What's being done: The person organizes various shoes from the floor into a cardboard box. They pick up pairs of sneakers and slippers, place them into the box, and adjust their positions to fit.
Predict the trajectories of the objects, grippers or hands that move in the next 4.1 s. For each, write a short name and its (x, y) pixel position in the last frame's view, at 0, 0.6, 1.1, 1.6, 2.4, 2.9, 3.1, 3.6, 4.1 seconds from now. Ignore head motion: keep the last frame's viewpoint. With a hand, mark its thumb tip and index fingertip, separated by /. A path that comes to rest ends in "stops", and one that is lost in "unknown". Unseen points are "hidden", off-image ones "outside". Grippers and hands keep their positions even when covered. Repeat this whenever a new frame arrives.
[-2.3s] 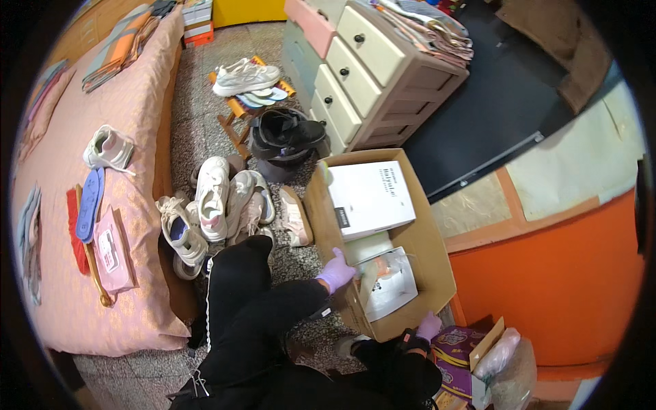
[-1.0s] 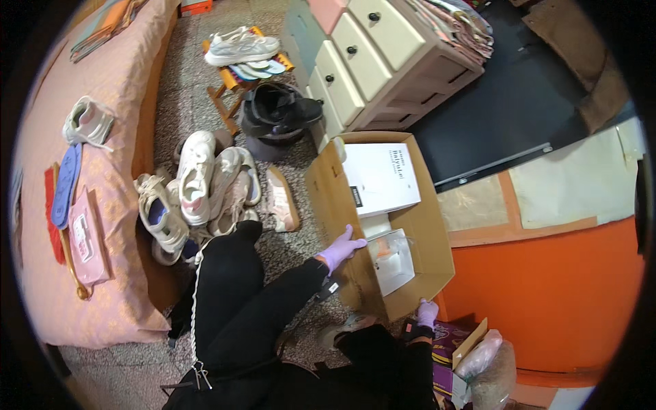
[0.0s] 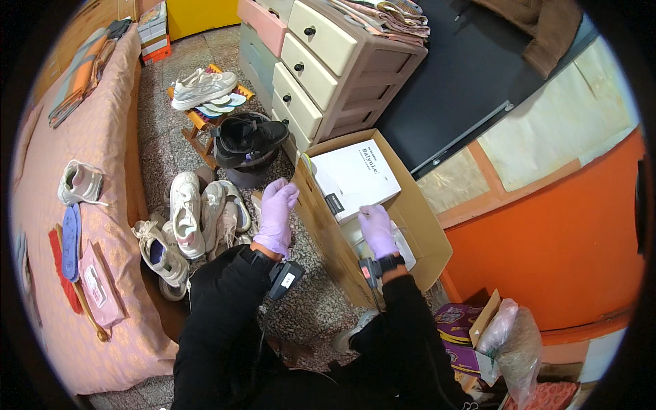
left hand: (296, 185)/(294, 178) (268, 165)/(281, 163) (268, 167)/(281, 164) (271, 164)/(281, 162) (270, 164)/(282, 162) (258, 163)/(271, 159) (251, 163)/(263, 159) (269, 163)/(278, 160) (278, 171)/(289, 167)
right hand: (360, 216)/(365, 211) (340, 200)/(342, 202) (334, 202)/(345, 205) (348, 183)/(349, 191) (359, 181)/(357, 184) (305, 306)/(306, 294) (346, 233)/(344, 230) (365, 203)/(359, 216) (365, 197)/(363, 209)

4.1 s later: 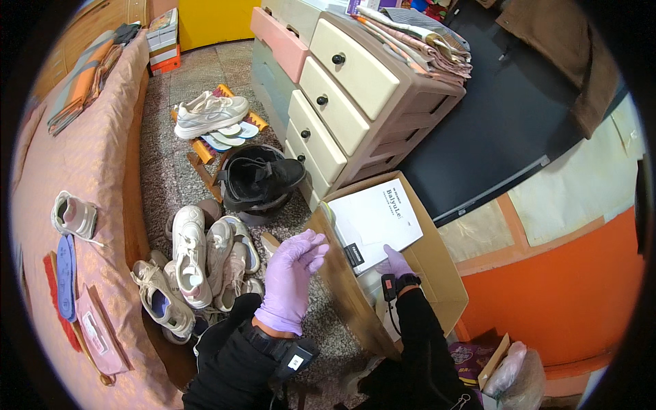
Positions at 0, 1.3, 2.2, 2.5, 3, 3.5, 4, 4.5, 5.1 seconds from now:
white insole: hidden (452, 236) (384, 305) (377, 306) (393, 310) (412, 298) stops
bundle of white shoelaces: hidden hidden hidden hidden hidden (339, 291) (345, 292) (369, 299) hidden
left hand: (302, 242)/(313, 233) (263, 220)/(278, 212) (289, 226)/(306, 220) (308, 232)/(319, 226) (301, 235)/(316, 228) (304, 235)/(318, 229) (307, 234)/(322, 231) (312, 237)/(328, 236) (312, 237)/(323, 231)
right hand: (384, 243)/(380, 254) (463, 278)/(464, 270) (386, 310)/(390, 310) (373, 311)/(378, 309) (396, 312)/(397, 315) (339, 297)/(349, 292) (360, 289)/(359, 291) (378, 315)/(380, 316) (365, 293)/(359, 293)

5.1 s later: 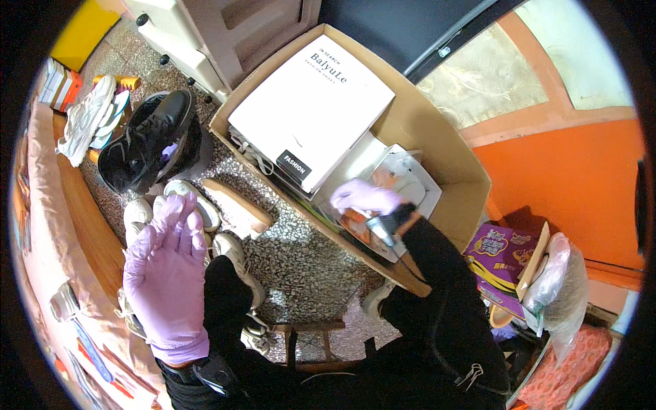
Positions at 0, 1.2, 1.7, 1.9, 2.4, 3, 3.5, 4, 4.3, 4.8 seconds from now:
red bucket of colorful toys: hidden hidden hidden hidden hidden hidden (454, 309) (454, 309) (448, 296) (454, 304)
left hand: (138, 233)/(166, 199) (140, 232)/(171, 200) (105, 230)/(110, 214) (167, 220)/(177, 206) (80, 240)/(81, 220) (163, 280)/(158, 280) (125, 249)/(123, 232) (130, 250)/(127, 221) (132, 287)/(132, 255) (195, 273)/(198, 249)
right hand: (341, 206)/(335, 207) (429, 200)/(427, 187) (287, 292)/(267, 256) (227, 294)/(211, 242) (322, 302)/(301, 275) (398, 320)/(396, 306) (479, 337)/(482, 328) (441, 331)/(438, 332) (431, 309)/(424, 306) (439, 321)/(436, 317)

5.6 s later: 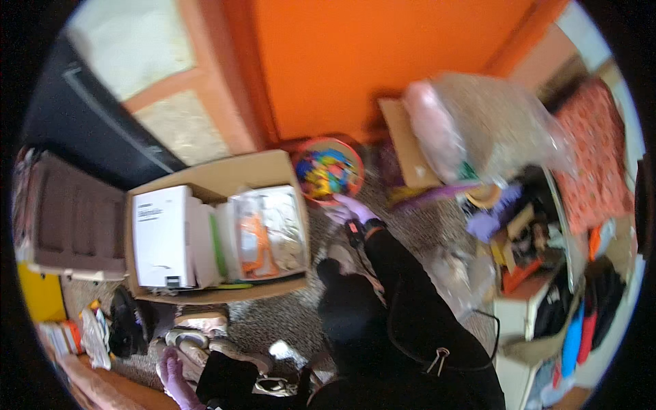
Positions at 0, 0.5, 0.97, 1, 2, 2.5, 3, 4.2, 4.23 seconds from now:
white N-logo sneaker with pink heel: outside outside outside outside outside outside outside (127, 390) (127, 393)
left hand: (169, 359)/(167, 348) (161, 366)/(162, 352) (162, 408)/(157, 396) outside/(160, 402) outside outside outside (163, 378)/(138, 361) (164, 373)/(143, 353)
right hand: (339, 196)/(333, 199) (401, 290)/(393, 295) (406, 235)/(395, 232) (405, 229)/(392, 225) outside/(218, 397) outside/(209, 403) outside (185, 324)/(179, 319) (186, 326)/(179, 323)

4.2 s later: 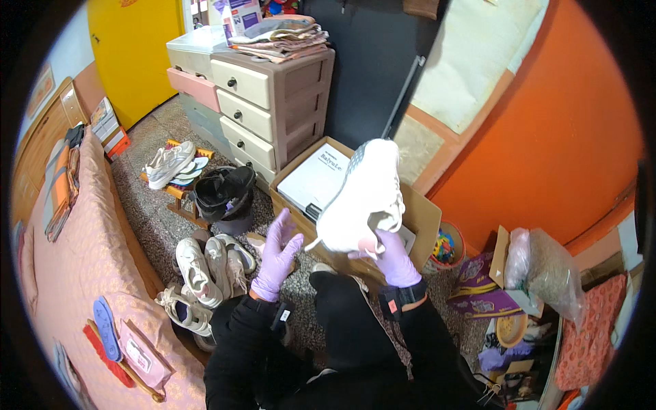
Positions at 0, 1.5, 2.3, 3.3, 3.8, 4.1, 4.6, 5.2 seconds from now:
white N-logo sneaker with pink heel: (362, 200) (387, 250) (276, 233) stops
white N-logo sneaker with pink heel: (199, 274) (199, 274) (199, 274) (251, 213) (287, 201) (273, 188) (385, 216) (370, 233)
left hand: (302, 235)/(289, 211) (263, 210)/(274, 208) (295, 206)/(297, 203) (197, 213)/(185, 204) (290, 229)/(240, 180) (274, 203)/(272, 189) (246, 199)/(259, 194) (255, 204)/(268, 199)
right hand: (372, 228)/(356, 225) (402, 270)/(404, 271) (356, 192)/(352, 194) (261, 211)/(260, 206) (311, 171)/(291, 166) (305, 251)/(313, 182) (391, 216)/(390, 218) (361, 248)/(367, 256)

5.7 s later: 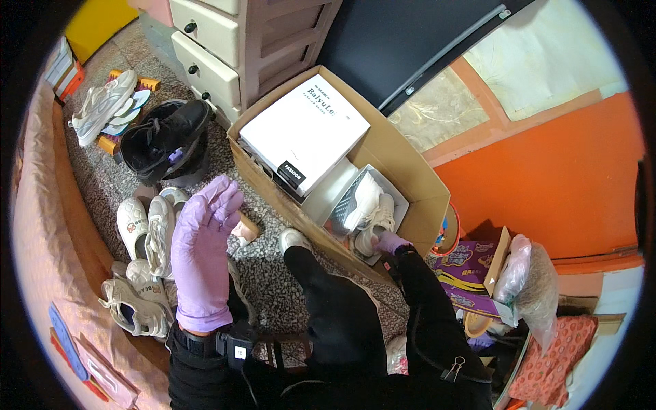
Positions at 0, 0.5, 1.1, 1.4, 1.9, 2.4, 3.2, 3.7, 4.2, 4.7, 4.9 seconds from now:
chunky white and gray sneaker: (104, 108) (104, 108) (104, 108) (104, 108) (104, 108) (104, 108) (104, 108) (104, 108) (103, 110) (77, 98) (252, 57)
left hand: (190, 203)/(218, 182) (179, 204)/(209, 184) (182, 205)/(216, 188) (225, 192)/(246, 182) (211, 179)/(228, 170) (178, 184)/(194, 174) (127, 187)/(137, 179) (118, 196)/(130, 184) (114, 193)/(125, 179) (106, 198)/(109, 188) (104, 201)/(104, 194)
right hand: (370, 242)/(376, 242) (375, 236)/(378, 238) (364, 231)/(366, 218) (360, 228)/(364, 201) (355, 194)/(350, 183) (258, 232)/(251, 211) (205, 217)/(198, 200) (100, 133)/(109, 118) (95, 141)/(98, 123) (78, 151)/(68, 123) (225, 107)/(247, 68)

